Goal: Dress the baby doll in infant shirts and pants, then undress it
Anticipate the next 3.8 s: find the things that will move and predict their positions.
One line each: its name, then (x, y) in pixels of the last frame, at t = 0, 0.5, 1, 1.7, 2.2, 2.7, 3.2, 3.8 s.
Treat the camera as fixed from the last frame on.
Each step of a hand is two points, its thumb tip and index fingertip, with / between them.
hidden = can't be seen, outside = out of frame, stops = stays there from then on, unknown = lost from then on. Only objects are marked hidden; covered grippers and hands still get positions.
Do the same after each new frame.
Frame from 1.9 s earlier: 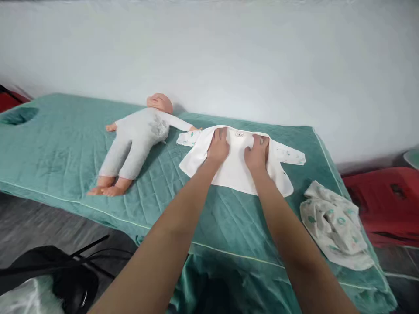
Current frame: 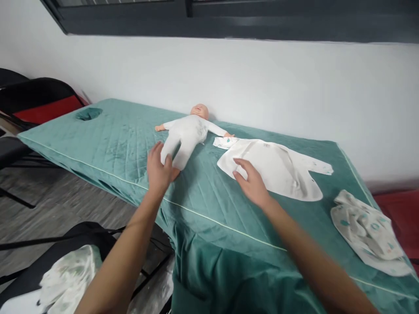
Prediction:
baby doll with white cloth body: (186, 135) (183, 137) (221, 141) (276, 160) (275, 164) (274, 164) (275, 162) (271, 158)
white printed infant shirt: (270, 167) (270, 167) (270, 167) (270, 167) (270, 167) (251, 164) stops
left hand: (170, 156)/(166, 144) (170, 130)/(177, 139) (208, 130)/(214, 131) (267, 153)/(265, 150) (225, 138)/(223, 139) (224, 140)/(225, 141) (213, 138)/(212, 137) (239, 140)/(239, 142)
right hand: (235, 171)/(233, 160) (199, 111)/(210, 114) (230, 101)/(241, 104) (285, 130)/(288, 131) (259, 139)/(257, 131) (248, 144)/(247, 139) (247, 139)/(248, 135) (244, 140)/(247, 137)

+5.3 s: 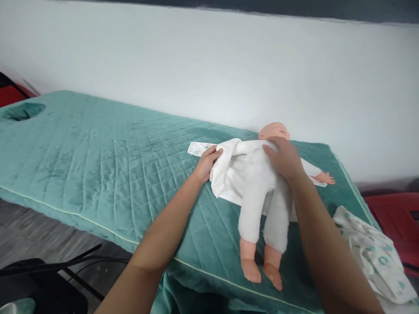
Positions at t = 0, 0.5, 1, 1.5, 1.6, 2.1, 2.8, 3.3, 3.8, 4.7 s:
baby doll with white cloth body: (268, 181) (271, 176) (255, 181) (255, 181) (255, 181) (255, 181) (255, 181) (244, 179) (242, 179) (240, 178)
white printed infant shirt: (241, 171) (246, 170) (258, 175) (250, 162) (250, 162) (250, 168) (250, 168) (259, 168) (271, 179) (270, 168)
left hand: (226, 150)/(224, 152) (226, 144)/(227, 149) (254, 136)/(253, 141) (266, 161)/(267, 157) (273, 173)/(272, 168) (223, 197)/(230, 181) (241, 178)/(243, 166) (294, 164)/(294, 161) (292, 155)/(299, 152) (289, 165)/(289, 163)
right hand: (266, 148)/(267, 141) (297, 158)/(297, 159) (282, 158)/(284, 147) (269, 162)/(273, 149) (269, 163)/(273, 149) (271, 163)/(273, 149) (272, 163)/(273, 150) (271, 164)/(265, 152) (288, 164)/(282, 166) (340, 151)/(311, 158)

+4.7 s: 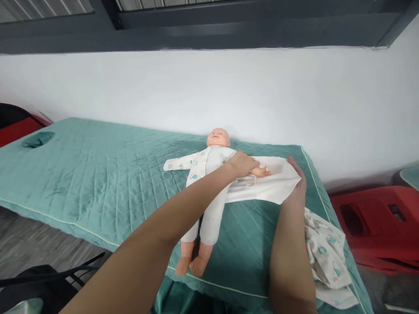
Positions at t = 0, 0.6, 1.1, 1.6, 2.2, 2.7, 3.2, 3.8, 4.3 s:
white printed infant shirt: (232, 174) (230, 174) (215, 175) (213, 179) (210, 176) (213, 177) (211, 183) (220, 175) (218, 177)
left hand: (251, 171)/(253, 168) (249, 166)/(250, 167) (228, 152)/(226, 151) (211, 160)/(215, 149) (189, 205)/(194, 188) (190, 203)/(193, 196) (182, 205)/(181, 204) (171, 172)/(180, 171) (163, 162)/(168, 161)
right hand: (287, 156)/(267, 163) (268, 149)/(254, 155) (221, 174)/(219, 157) (213, 171)/(212, 169) (214, 199)/(215, 180) (236, 208)/(233, 203) (242, 220)/(243, 216) (259, 172)/(252, 171) (281, 178)/(282, 174)

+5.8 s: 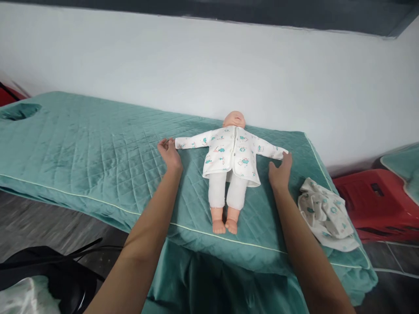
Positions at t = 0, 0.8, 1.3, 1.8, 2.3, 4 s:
left hand: (171, 142)/(167, 140) (210, 177)/(212, 162) (213, 173)/(215, 162) (195, 152)/(197, 154) (189, 167)/(188, 176) (210, 161)/(209, 160)
right hand: (271, 163)/(281, 152) (257, 179)/(261, 166) (251, 178)/(250, 169) (272, 165)/(266, 166) (282, 195)/(280, 196) (260, 159)/(259, 159)

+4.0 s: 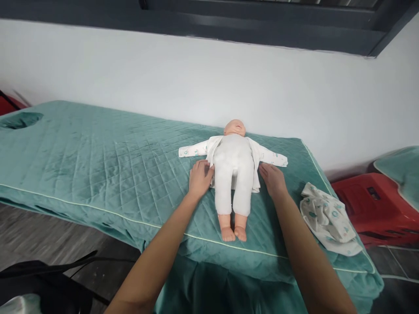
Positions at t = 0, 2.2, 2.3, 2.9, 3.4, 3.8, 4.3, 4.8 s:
white printed infant shirt: (234, 160) (238, 152) (238, 153) stops
left hand: (212, 168)/(212, 166) (224, 143)/(230, 145) (222, 143)/(229, 145) (193, 139)/(197, 140) (189, 141)/(192, 138) (184, 142)/(185, 139) (207, 156)/(201, 150) (212, 172)/(220, 161)
right hand: (261, 164)/(260, 164) (258, 150)/(253, 147) (260, 150)/(254, 147) (278, 151)/(276, 148) (275, 154)/(281, 150) unknown

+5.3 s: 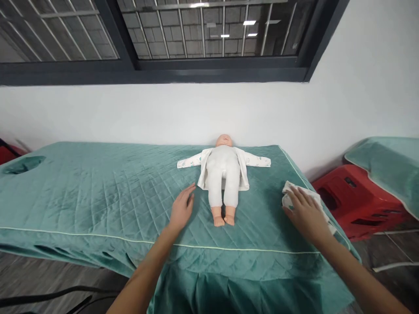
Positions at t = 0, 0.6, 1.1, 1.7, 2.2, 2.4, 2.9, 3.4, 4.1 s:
white printed infant pants: (304, 205) (304, 205) (291, 226) (223, 204) (183, 264) (185, 272) (173, 271) (237, 236) (209, 213)
left hand: (195, 196)/(197, 188) (209, 220)/(222, 212) (260, 250)/(263, 220) (227, 210)/(231, 188) (179, 187)/(211, 146) unknown
right hand: (284, 206)/(283, 192) (321, 239)/(310, 220) (293, 218)/(286, 211) (268, 204)/(263, 141) unknown

